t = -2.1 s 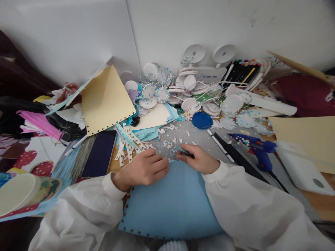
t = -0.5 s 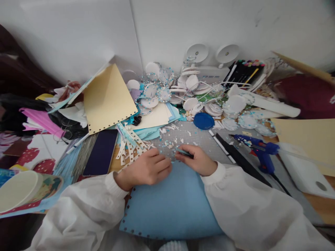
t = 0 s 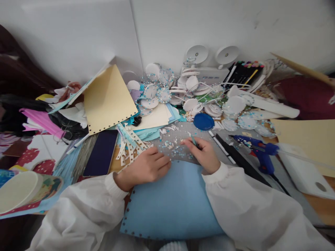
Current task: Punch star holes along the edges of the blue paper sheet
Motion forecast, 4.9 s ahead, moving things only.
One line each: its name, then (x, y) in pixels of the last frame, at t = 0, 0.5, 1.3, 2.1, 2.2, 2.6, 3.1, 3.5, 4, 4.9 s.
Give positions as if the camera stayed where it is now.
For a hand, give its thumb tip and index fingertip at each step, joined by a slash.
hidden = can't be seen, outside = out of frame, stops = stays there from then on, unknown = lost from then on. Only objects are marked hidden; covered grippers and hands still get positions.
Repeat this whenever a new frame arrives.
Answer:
blue paper sheet: (170, 200) (170, 199) (169, 199) (169, 199) (169, 199) (169, 200) (180, 204) (180, 205) (172, 221) (170, 215)
small green craft punch: hidden hidden hidden (166, 154) (166, 157) (170, 155) (229, 135) (281, 149) (183, 178) (178, 173)
teal tweezers: (195, 143) (187, 160) (187, 165) (198, 139) stops
left hand: (168, 164)/(166, 165) (166, 158)/(165, 159) (163, 151)/(164, 150) (170, 161)/(169, 140) (170, 163)/(170, 143) (174, 166)/(170, 140) (167, 169)/(168, 155) (159, 166)/(159, 165) (156, 184)/(156, 184) (159, 175)/(158, 176)
right hand: (184, 142)/(182, 145) (179, 163)/(173, 164) (180, 165)/(170, 162) (174, 165)/(171, 148) (170, 168)/(166, 152) (173, 160)/(169, 151) (227, 144)/(227, 127) (277, 162)/(278, 137) (184, 190)/(173, 171) (178, 186)/(169, 165)

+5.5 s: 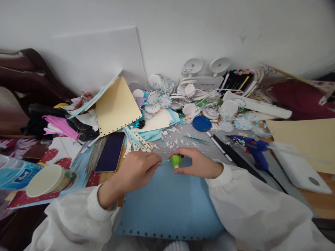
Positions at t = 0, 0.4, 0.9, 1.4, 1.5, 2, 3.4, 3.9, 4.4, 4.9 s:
blue paper sheet: (169, 199) (169, 198) (168, 199) (171, 199) (172, 198) (173, 198) (171, 193) stops
small green craft punch: (176, 160) (176, 160) (175, 160) (177, 160) (177, 160) (178, 159) (174, 159) (174, 162) (176, 167) (174, 173)
teal tweezers: (197, 139) (197, 139) (197, 139) (197, 139) (197, 139) (197, 139) (197, 139) (194, 138) (199, 132) (186, 146)
left hand: (159, 162)/(159, 164) (160, 160)/(159, 163) (163, 164)/(161, 161) (179, 170)/(171, 159) (179, 169)/(171, 159) (180, 167)/(171, 158) (176, 162)/(168, 159) (177, 163)/(170, 163) (176, 171)/(176, 166) (176, 179)/(174, 173)
right hand: (173, 172)/(170, 159) (173, 170)/(170, 159) (172, 167)/(171, 159) (174, 165)/(175, 160) (175, 165)/(176, 161) (178, 163)/(178, 160) (170, 170)/(171, 158) (194, 140)/(193, 138) (196, 137)/(197, 134) (184, 150)/(184, 150)

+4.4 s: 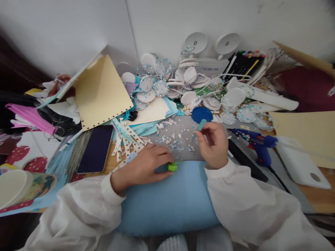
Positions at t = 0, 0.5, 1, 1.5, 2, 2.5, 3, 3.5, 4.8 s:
small green craft punch: (172, 167) (170, 175) (168, 161) (169, 164) (170, 164) (168, 157) (167, 156) (172, 153) (175, 158)
teal tweezers: (200, 127) (184, 144) (206, 133) (190, 149) (187, 152) (183, 133) (185, 130) stops
left hand: (172, 173)/(172, 166) (173, 182)/(170, 173) (168, 165)/(169, 160) (169, 168)/(170, 160) (171, 167)/(170, 160) (171, 163)/(168, 155) (168, 158)/(163, 157) (163, 156)/(162, 156) (163, 157)/(170, 157)
right hand: (196, 133)/(198, 129) (181, 148)/(182, 148) (196, 138)/(197, 134) (184, 154)/(183, 152) (180, 156)/(179, 154) (187, 142)/(182, 136) (176, 156)/(173, 157) (171, 161)/(169, 149) (175, 166)/(172, 156)

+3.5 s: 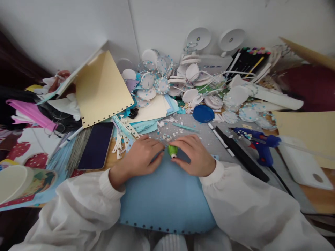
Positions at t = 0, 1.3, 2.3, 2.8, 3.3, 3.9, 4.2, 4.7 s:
small green craft punch: (173, 151) (176, 156) (175, 157) (176, 157) (176, 157) (175, 155) stops
left hand: (163, 153)/(163, 153) (164, 155)/(170, 154) (166, 152)/(169, 154) (166, 151)/(167, 154) (163, 142)/(162, 145) (165, 154)/(167, 156) stops
right hand: (172, 158)/(170, 147) (176, 163)/(172, 154) (176, 164)/(171, 155) (176, 163)/(172, 155) (176, 164)/(172, 157) (175, 163)/(172, 153) (171, 166)/(170, 151) (169, 164)/(168, 154)

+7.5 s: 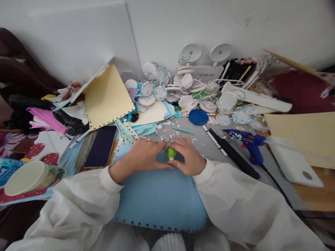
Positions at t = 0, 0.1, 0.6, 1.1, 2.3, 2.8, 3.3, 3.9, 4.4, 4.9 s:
left hand: (171, 167)/(161, 148) (172, 167)/(161, 149) (177, 166)/(167, 152) (175, 165)/(166, 152) (175, 168)/(163, 150) (176, 165)/(166, 152) (174, 164)/(166, 151) (175, 164)/(166, 149) stops

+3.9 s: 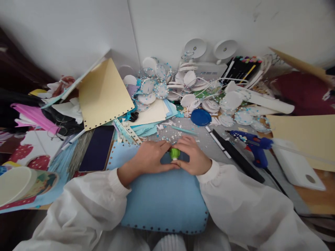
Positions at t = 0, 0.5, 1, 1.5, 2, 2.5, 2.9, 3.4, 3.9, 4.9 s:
blue paper sheet: (160, 191) (159, 191) (157, 192) (157, 191) (149, 193) (150, 193) (149, 193) (142, 193) (144, 193) (144, 189)
left hand: (179, 168)/(168, 151) (179, 169)/(168, 152) (181, 168)/(170, 153) (179, 165)/(169, 153) (176, 172)/(165, 151) (181, 170)/(169, 154) (180, 169)/(169, 155) (176, 174)/(164, 151) (181, 170)/(168, 155) (180, 171)/(169, 151)
right hand: (171, 160)/(172, 153) (174, 160)/(176, 154) (175, 161)/(177, 158) (173, 159)/(175, 156) (171, 163)/(172, 156) (174, 162)/(176, 160) (175, 162)/(174, 159) (170, 164)/(172, 157) (176, 163)/(175, 160) (175, 163)/(175, 154)

